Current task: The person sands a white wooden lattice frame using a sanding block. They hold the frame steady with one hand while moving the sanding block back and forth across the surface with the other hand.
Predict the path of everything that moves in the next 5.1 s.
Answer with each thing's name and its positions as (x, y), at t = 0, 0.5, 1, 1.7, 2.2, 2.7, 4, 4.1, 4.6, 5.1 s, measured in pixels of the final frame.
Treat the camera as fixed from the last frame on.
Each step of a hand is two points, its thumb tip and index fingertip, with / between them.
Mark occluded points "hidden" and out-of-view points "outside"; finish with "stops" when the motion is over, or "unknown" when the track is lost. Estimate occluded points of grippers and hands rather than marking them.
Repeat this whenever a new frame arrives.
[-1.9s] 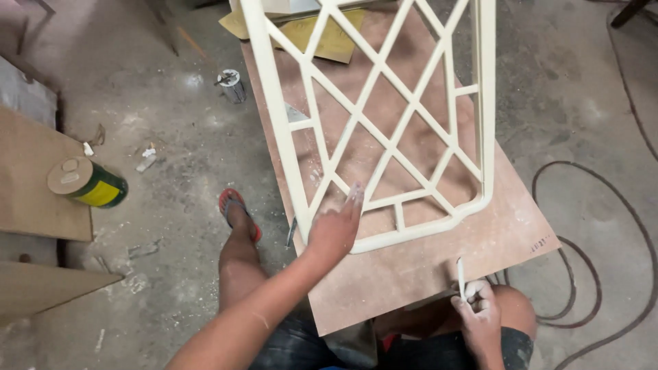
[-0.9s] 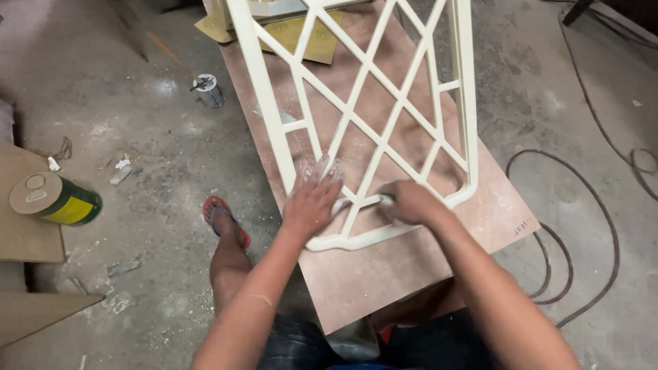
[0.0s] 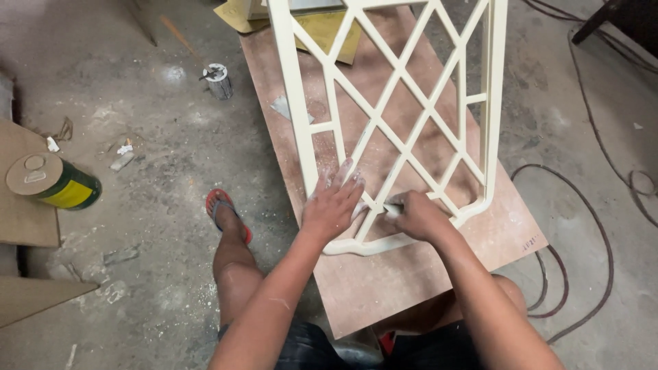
small gray sanding block: (393, 210) (416, 205) (430, 203) (431, 200) (390, 214) (422, 208) (431, 201) (437, 200) (446, 198) (456, 187)
right hand: (386, 222)/(387, 209) (406, 210)/(405, 200) (422, 206)/(419, 196) (429, 207)/(417, 195) (387, 225)/(389, 211) (407, 230)/(410, 209) (428, 215)/(420, 199) (437, 211)/(428, 200) (446, 211)/(433, 198) (451, 197)/(468, 181)

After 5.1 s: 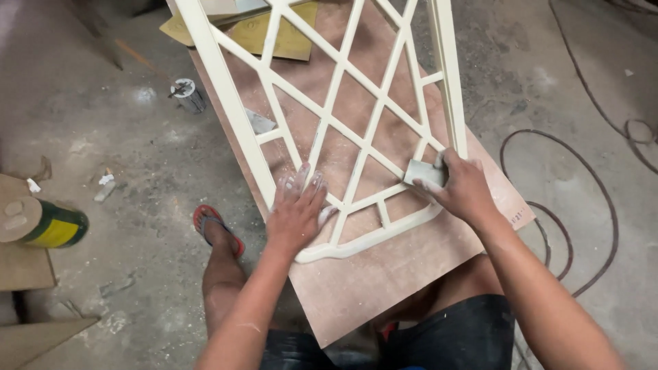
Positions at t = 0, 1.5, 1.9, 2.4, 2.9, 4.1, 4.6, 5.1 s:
small gray sanding block: (425, 174) (374, 237) (348, 250) (346, 254) (354, 254) (304, 258) (317, 248) (302, 248)
left hand: (341, 207)/(326, 186) (340, 209)/(330, 183) (338, 208)/(331, 185) (340, 209)/(331, 186) (340, 208)/(331, 185) (284, 184)/(259, 171) (284, 183)/(264, 172) (283, 184)/(265, 172)
right hand: (420, 185)/(437, 165) (372, 255)/(370, 237) (341, 260)/(343, 250) (332, 261)/(336, 250) (350, 260)/(355, 248) (298, 265)/(308, 263) (317, 256)/(322, 260) (299, 255)/(299, 262)

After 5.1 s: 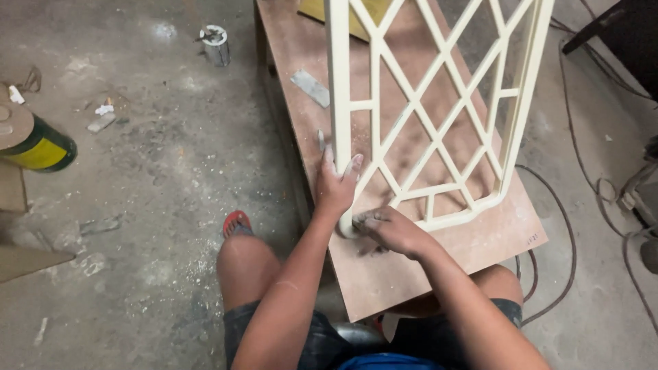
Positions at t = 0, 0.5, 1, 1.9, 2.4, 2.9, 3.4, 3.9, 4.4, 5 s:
small gray sanding block: (361, 221) (360, 226) (362, 226) (398, 228) (362, 225) (360, 224) (363, 221) (462, 263) (458, 275) (434, 263)
left hand: (362, 155)/(337, 139) (360, 152)/(340, 142) (359, 151)/(342, 142) (364, 156)/(345, 148) (363, 156)/(345, 146) (361, 151)/(348, 148) (360, 150)/(346, 142) (354, 218)/(347, 190) (331, 229)/(345, 207) (355, 161)/(343, 149)
right hand: (359, 227)/(353, 234) (359, 222)/(349, 228) (355, 222)/(351, 230) (395, 217)/(382, 216) (366, 228)/(361, 229) (359, 224)/(352, 237) (363, 214)/(355, 223) (467, 269)/(445, 245) (454, 282)/(460, 282) (433, 272)/(426, 257)

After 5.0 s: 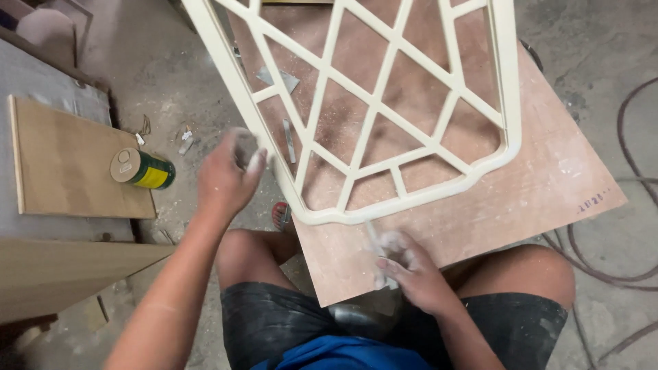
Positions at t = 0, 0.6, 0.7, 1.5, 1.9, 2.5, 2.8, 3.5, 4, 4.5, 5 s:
small gray sanding block: (381, 252) (305, 209) (305, 210) (295, 212) (299, 215) (300, 217) (302, 218) (387, 211) (359, 209) (329, 210) (313, 213)
left hand: (264, 158)/(252, 148) (261, 123)/(284, 132) (264, 123)/(284, 134) (255, 127)/(274, 140) (260, 126)/(278, 139) (262, 123)/(279, 137) (266, 124)/(282, 138) (272, 181)/(257, 152) (288, 220)/(284, 207) (300, 207)/(295, 201) (299, 209)/(293, 202)
right hand: (375, 262)/(376, 244) (299, 220)/(300, 219) (297, 219)/(300, 220) (295, 218)/(295, 220) (298, 228)/(301, 229) (301, 231)/(305, 231) (298, 225)/(304, 223) (389, 241)/(383, 197) (354, 219)/(362, 208) (327, 213)/(324, 206) (305, 221)/(307, 213)

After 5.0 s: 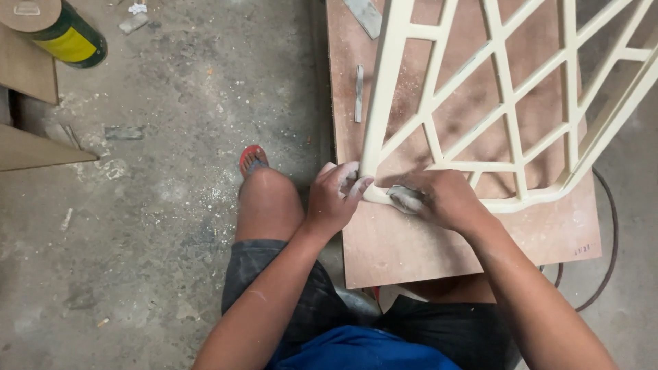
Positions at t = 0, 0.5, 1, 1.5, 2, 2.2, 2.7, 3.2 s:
small gray sanding block: (405, 195) (406, 196) (399, 197) (394, 197) (386, 192) (388, 192) (389, 193) (395, 196)
right hand: (394, 201)/(393, 192) (395, 200)/(397, 193) (389, 191)/(392, 197) (385, 193)/(387, 195) (380, 198)/(382, 190) (379, 205)/(385, 192) (380, 204)/(386, 192) (384, 194)/(385, 189)

